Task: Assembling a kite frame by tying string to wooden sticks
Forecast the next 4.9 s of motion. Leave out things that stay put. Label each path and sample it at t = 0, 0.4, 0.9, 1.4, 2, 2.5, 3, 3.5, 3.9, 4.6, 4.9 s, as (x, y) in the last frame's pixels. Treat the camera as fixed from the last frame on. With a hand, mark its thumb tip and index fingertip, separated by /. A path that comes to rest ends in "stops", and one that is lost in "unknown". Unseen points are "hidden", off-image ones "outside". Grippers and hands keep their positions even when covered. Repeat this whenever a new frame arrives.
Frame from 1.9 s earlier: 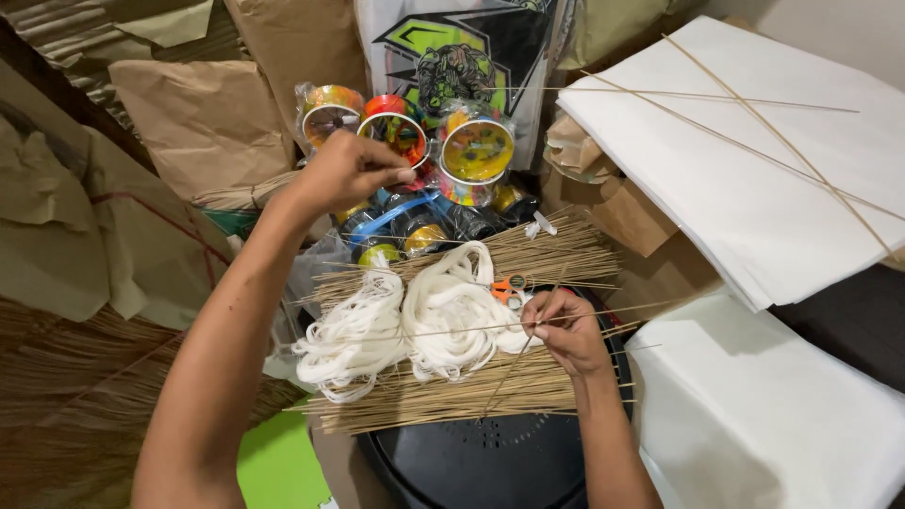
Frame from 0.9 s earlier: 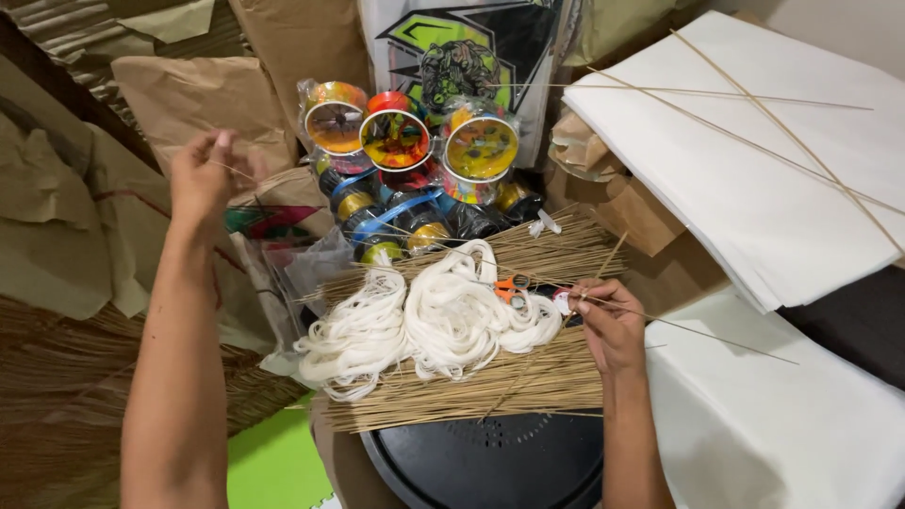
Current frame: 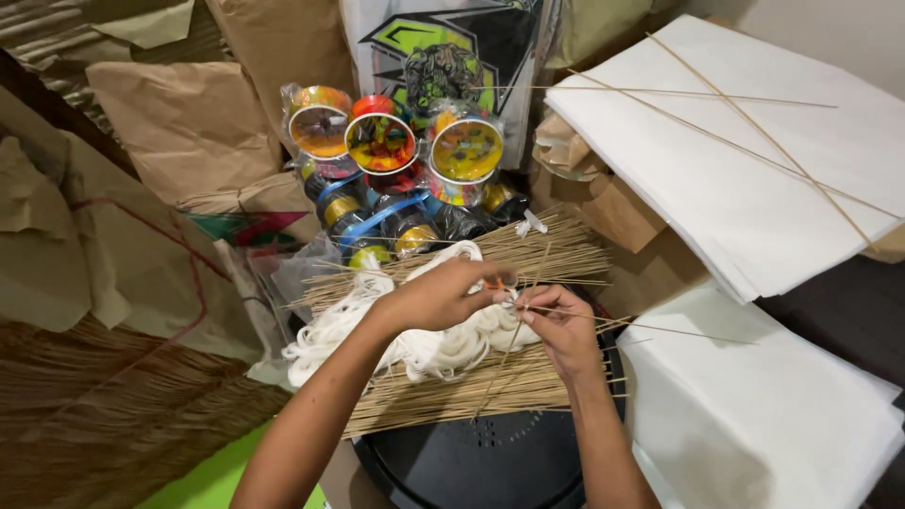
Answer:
crossed thin wooden sticks (kite frame): (520, 305) (522, 305) (515, 303) (505, 299) (517, 284) (511, 295) (498, 290) (474, 340) (550, 318) (504, 280) (494, 286)
thin white thread: (512, 294) (515, 319) (505, 309) (494, 314) (467, 298) (422, 247) (462, 260) (491, 238) (477, 259) (473, 281) (541, 267)
left hand: (503, 295)/(519, 280) (515, 334)/(507, 336) (504, 308)/(510, 308) (485, 317)/(493, 318) (431, 317)/(439, 311) (345, 208)/(346, 201) (433, 226)/(441, 223) (510, 147)/(511, 144) (416, 211)/(417, 209) (451, 282)/(464, 283) (587, 245)/(603, 242)
right hand: (520, 315)/(531, 306) (521, 313)/(531, 305) (516, 315)/(525, 297) (506, 314)/(513, 289) (514, 291)/(520, 283) (505, 303)/(514, 293) (493, 297)/(499, 284) (465, 348)/(472, 339) (547, 322)/(555, 312) (495, 286)/(501, 275) (483, 296)/(492, 280)

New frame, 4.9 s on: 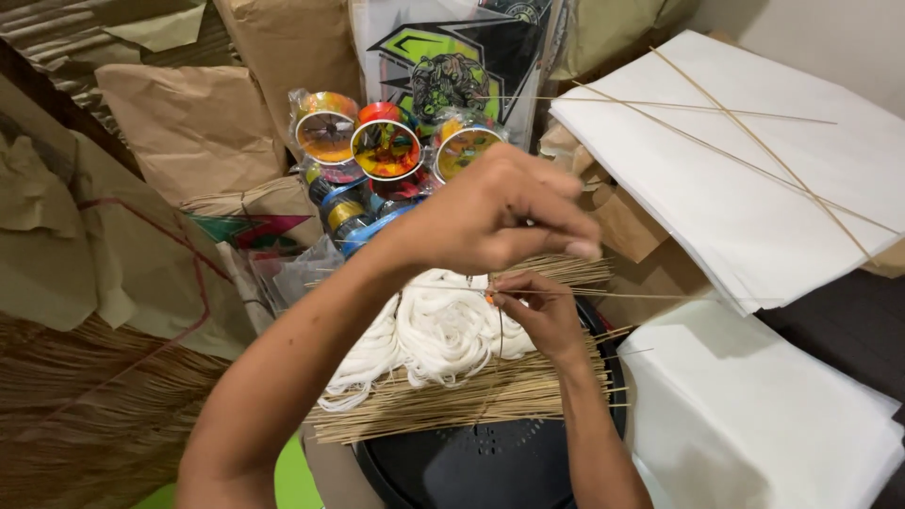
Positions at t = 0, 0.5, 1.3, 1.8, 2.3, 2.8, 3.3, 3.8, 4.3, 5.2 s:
crossed thin wooden sticks (kite frame): (498, 291) (534, 322) (571, 255) (487, 286) (549, 333) (551, 278) (491, 276) (486, 292) (474, 297) (475, 298)
thin white thread: (549, 273) (501, 232) (488, 292) (491, 275) (494, 254) (426, 258) (450, 273) (486, 296) stops
left hand: (594, 252)/(611, 250) (462, 138)/(466, 128) (422, 328)/(430, 328) (476, 254)/(493, 267) (440, 182)/(444, 180) (327, 236)/(327, 236) (461, 302)/(454, 262) (489, 304)/(487, 300) (478, 308)/(477, 307) (476, 313)/(479, 310)
right hand: (487, 301)/(496, 286) (535, 327)/(542, 318) (570, 263)/(579, 254) (478, 295)/(485, 281) (549, 342)/(560, 329) (550, 282)/(561, 274) (490, 279)/(497, 268) (491, 298)/(493, 279) (494, 312)/(494, 295) (488, 305)/(490, 310)

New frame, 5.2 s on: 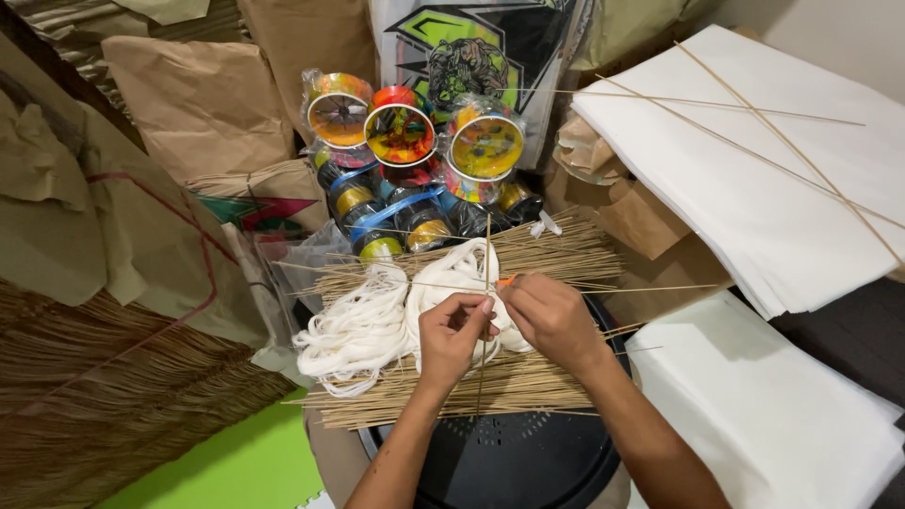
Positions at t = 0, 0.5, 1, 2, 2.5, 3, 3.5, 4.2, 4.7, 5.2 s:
left hand: (488, 305)/(491, 302) (486, 303)/(488, 301) (489, 306)/(491, 305) (483, 305)/(485, 302) (490, 304)/(490, 298) (491, 307)/(512, 290) (478, 308)/(487, 304) (498, 315)/(485, 298) (495, 308)/(496, 309) (486, 304)/(487, 298)
right hand: (502, 297)/(503, 302) (497, 295)/(494, 288) (498, 305)/(500, 305) (513, 313)/(516, 309) (480, 341)/(481, 332) (475, 341)/(475, 338) (485, 334)/(483, 334) (491, 332)/(486, 336) (495, 309)/(495, 285) (495, 303)/(487, 311)

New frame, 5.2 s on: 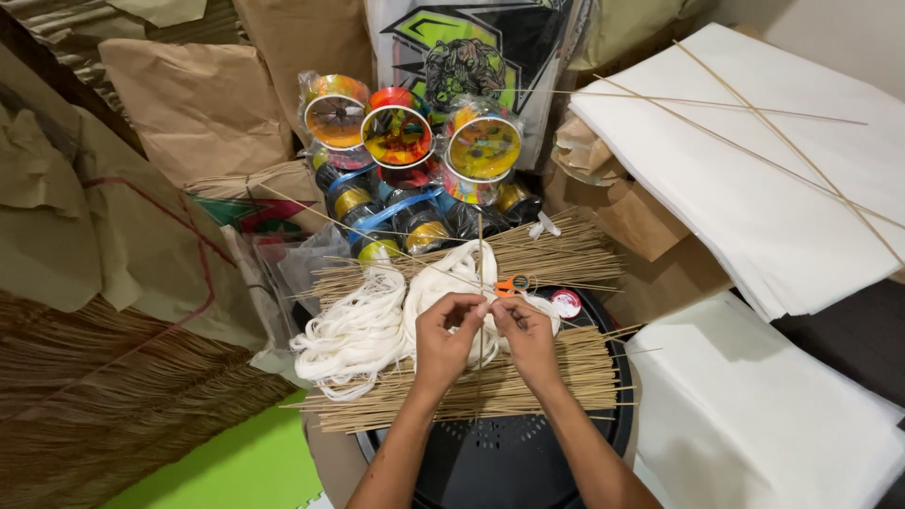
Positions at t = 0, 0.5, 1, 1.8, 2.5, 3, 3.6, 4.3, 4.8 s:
crossed thin wooden sticks (kite frame): (482, 294) (475, 288) (478, 294) (444, 288) (492, 326) (482, 323) (467, 309) (460, 294) (463, 293)
thin white thread: (489, 301) (496, 296) (488, 314) (543, 305) (478, 187) (466, 276) (478, 308) (477, 302) (479, 299)
left hand: (484, 307)/(486, 301) (480, 306)/(479, 297) (481, 310)/(478, 298) (449, 301)/(447, 291) (496, 343)/(499, 333) (485, 339)/(482, 328) (472, 324)/(470, 313) (464, 308)/(463, 304) (468, 308)/(463, 298)
right hand: (494, 306)/(486, 314) (516, 302)/(505, 301) (496, 327)/(487, 323) (665, 320)/(641, 324) (481, 45)/(469, 57) (483, 264)/(453, 239) (485, 307)/(477, 302) (497, 309)/(486, 303) (499, 305)/(488, 299)

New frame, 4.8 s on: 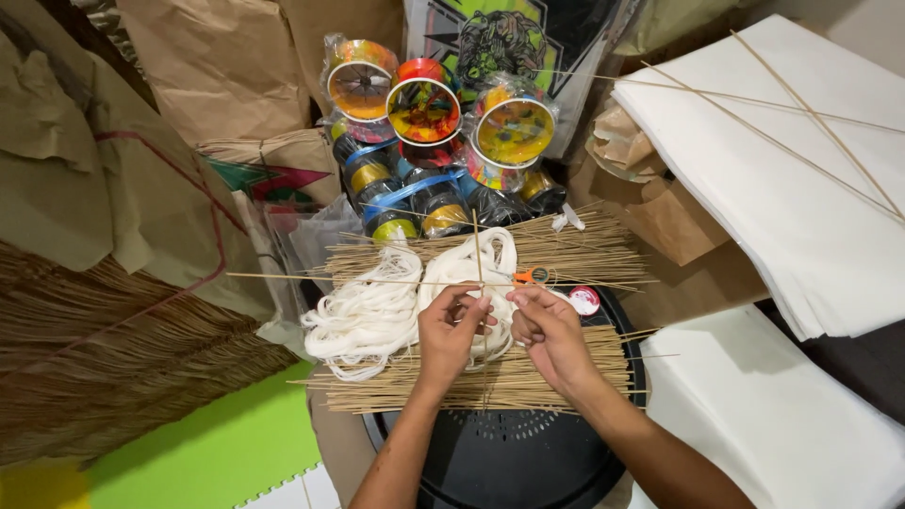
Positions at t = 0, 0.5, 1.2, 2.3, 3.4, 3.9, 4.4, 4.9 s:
crossed thin wooden sticks (kite frame): (481, 284) (482, 286) (482, 285) (482, 313) (453, 286) (454, 285) (467, 286) (466, 284)
thin white thread: (498, 293) (498, 293) (496, 299) (489, 269) (472, 291) (492, 284) (463, 280) (479, 271)
left hand: (485, 300)/(481, 289) (485, 303)/(486, 291) (487, 300)/(488, 286) (485, 325)/(489, 311) (458, 301)/(461, 288) (460, 301)/(463, 289) (472, 302)/(476, 291) (472, 301)/(475, 286)
right hand: (518, 300)/(507, 293) (519, 303)/(507, 296) (513, 313)/(503, 307) (498, 242)/(488, 243) (493, 288)/(481, 288) (516, 281)/(512, 281) (469, 292)/(444, 265) (493, 265)/(486, 279)

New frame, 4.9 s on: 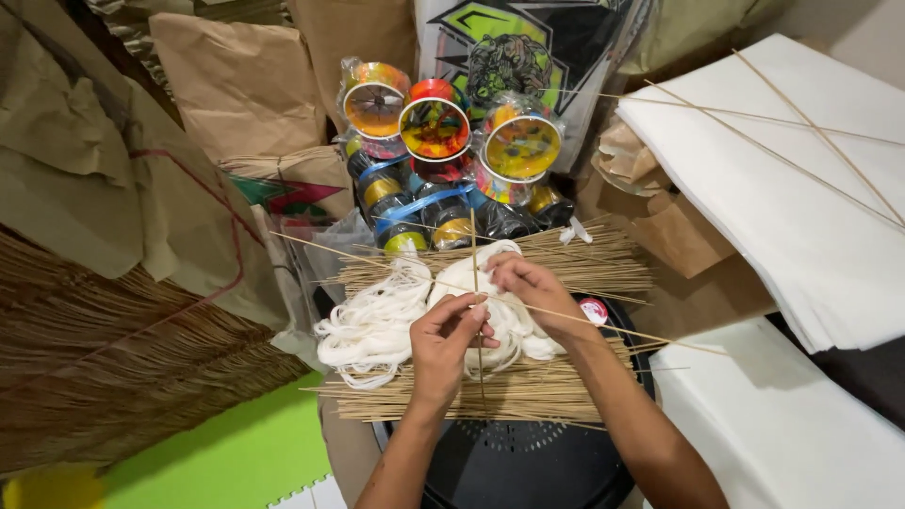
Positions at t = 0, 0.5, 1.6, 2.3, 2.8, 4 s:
crossed thin wooden sticks (kite frame): (475, 293) (483, 288) (484, 289) (484, 288) (495, 291) (496, 293)
thin white thread: (488, 281) (489, 290) (496, 291) (494, 287) (511, 297) (513, 304)
left hand: (481, 310)/(484, 296) (487, 304)/(490, 291) (490, 304)/(492, 293) (488, 301)/(490, 291) (499, 302)/(500, 292) (500, 309)/(502, 294)
right hand: (502, 275)/(495, 289) (487, 298)/(480, 296) (501, 295)/(497, 292) (505, 280)/(497, 280) (528, 304)/(516, 298) (526, 314)/(515, 309)

